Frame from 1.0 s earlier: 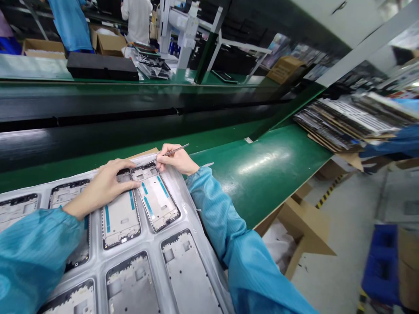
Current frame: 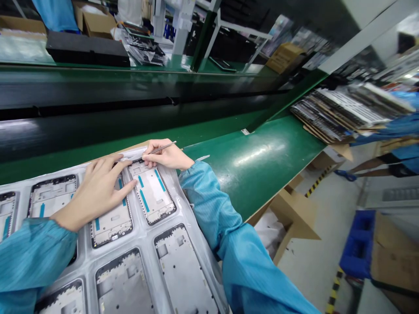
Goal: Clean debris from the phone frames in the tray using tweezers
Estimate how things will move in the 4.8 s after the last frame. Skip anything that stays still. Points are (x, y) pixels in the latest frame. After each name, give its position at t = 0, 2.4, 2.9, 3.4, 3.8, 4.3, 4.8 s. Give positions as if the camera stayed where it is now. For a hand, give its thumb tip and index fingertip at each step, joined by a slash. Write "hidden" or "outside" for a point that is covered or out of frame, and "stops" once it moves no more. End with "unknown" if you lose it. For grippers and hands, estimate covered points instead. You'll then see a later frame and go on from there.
metal tweezers: (158, 151) hidden hidden (24, 178) (35, 176) (32, 172) (11, 169)

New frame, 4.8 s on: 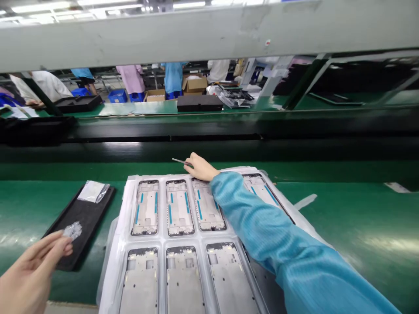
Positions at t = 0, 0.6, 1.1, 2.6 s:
metal tweezers: (183, 162) (209, 271) (197, 268) (171, 241)
tiny clear adhesive piece: hidden (124, 263) (120, 264) (116, 252)
right hand: (184, 166)/(185, 166) (164, 305)/(179, 281) (153, 290)/(176, 281) (142, 258)/(159, 252)

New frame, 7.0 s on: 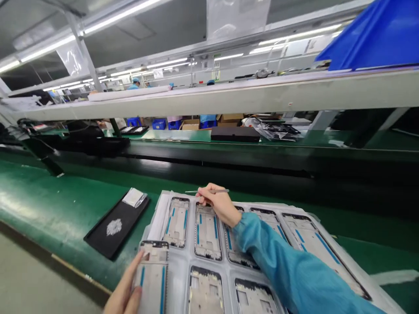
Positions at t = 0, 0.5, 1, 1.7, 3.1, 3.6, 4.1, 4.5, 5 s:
metal tweezers: (211, 192) (191, 259) (187, 264) (190, 268) (189, 268) (190, 270) (187, 269) (190, 269) (191, 269)
phone frame with blue strips: hidden outside (160, 305) stops
right hand: (199, 191)/(203, 197) (171, 257)/(178, 264) (172, 262)/(177, 274) (174, 264)/(178, 275) stops

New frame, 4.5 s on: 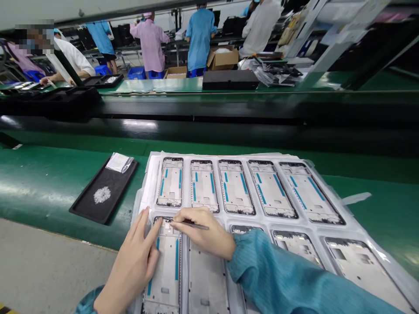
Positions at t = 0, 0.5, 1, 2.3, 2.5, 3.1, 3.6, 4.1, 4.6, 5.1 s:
metal tweezers: (190, 224) (191, 226) (188, 227) (227, 186) (227, 187) (226, 187) (226, 188) (228, 186) (229, 187) (295, 215)
left hand: (149, 241)/(162, 219) (150, 241)/(162, 219) (150, 242)/(162, 218) (94, 203)/(94, 209) (94, 204)/(95, 209) (90, 204)/(86, 204) (97, 200)/(97, 205) (96, 201)/(93, 205) (90, 202)/(87, 206) (184, 188)/(183, 194)
right hand: (171, 223)/(177, 229) (174, 224)/(178, 230) (173, 226)/(175, 231) (211, 181)/(212, 185) (211, 181)/(211, 185) (210, 182)/(210, 186) (211, 182)/(211, 187) (212, 182)/(211, 187) (214, 180)/(214, 184) (239, 199)/(253, 201)

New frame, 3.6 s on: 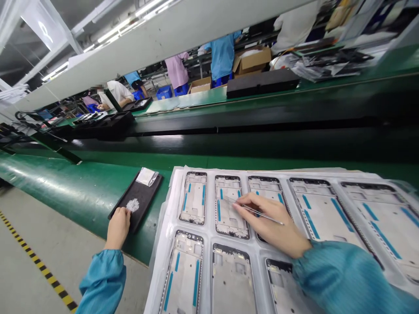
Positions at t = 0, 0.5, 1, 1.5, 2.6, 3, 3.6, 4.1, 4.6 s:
metal tweezers: (255, 212) (257, 210) (260, 212) (338, 268) (348, 281) (350, 280) (349, 284) (307, 272) (291, 246)
tiny clear adhesive piece: hidden hidden hidden (199, 225) (219, 216) (224, 216) (228, 222) stops
left hand: (129, 210)/(128, 215) (128, 211)/(126, 214) (123, 212)/(121, 216) (197, 214)/(197, 219) (211, 211)/(213, 214) (215, 211)/(211, 219) (220, 221)/(214, 220) (219, 221)/(214, 218) (223, 223)/(218, 219)
right hand: (237, 203)/(238, 209) (237, 204)/(237, 209) (240, 202)/(241, 206) (261, 234)/(277, 239) (268, 252)/(295, 258) (269, 252)/(298, 259) (273, 260)/(300, 264) (252, 247)/(269, 253) (248, 234)/(261, 248)

